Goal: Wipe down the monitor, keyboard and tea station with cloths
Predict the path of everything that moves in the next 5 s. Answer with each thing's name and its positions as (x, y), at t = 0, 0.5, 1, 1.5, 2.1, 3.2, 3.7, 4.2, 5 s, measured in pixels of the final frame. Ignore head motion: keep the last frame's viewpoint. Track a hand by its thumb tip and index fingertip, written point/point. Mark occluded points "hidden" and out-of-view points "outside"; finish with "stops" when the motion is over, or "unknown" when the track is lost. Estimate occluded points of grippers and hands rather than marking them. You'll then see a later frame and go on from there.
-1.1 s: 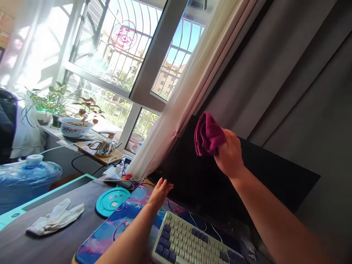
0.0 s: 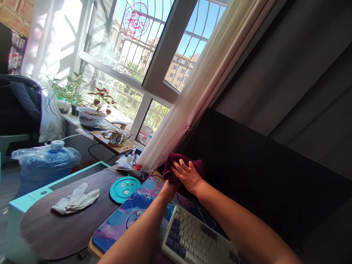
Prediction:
magenta cleaning cloth: (181, 167) (197, 134) (242, 124) (334, 175) (277, 160) (262, 179) (305, 219) (216, 176) (198, 180)
left hand: (178, 168)/(178, 166) (181, 174)/(175, 171) (179, 174)/(174, 171) (182, 173)/(175, 174) (182, 174)/(178, 173) (182, 173)/(174, 175) (182, 173)/(176, 175) (171, 167)/(179, 169) (168, 168)/(178, 170)
right hand: (179, 173)/(169, 169) (197, 142)/(188, 133) (237, 136)/(237, 119) (319, 177)/(337, 169) (264, 168)/(275, 155) (255, 189)/(259, 174) (282, 214)/(305, 216) (214, 183)/(203, 177) (192, 185)/(189, 182)

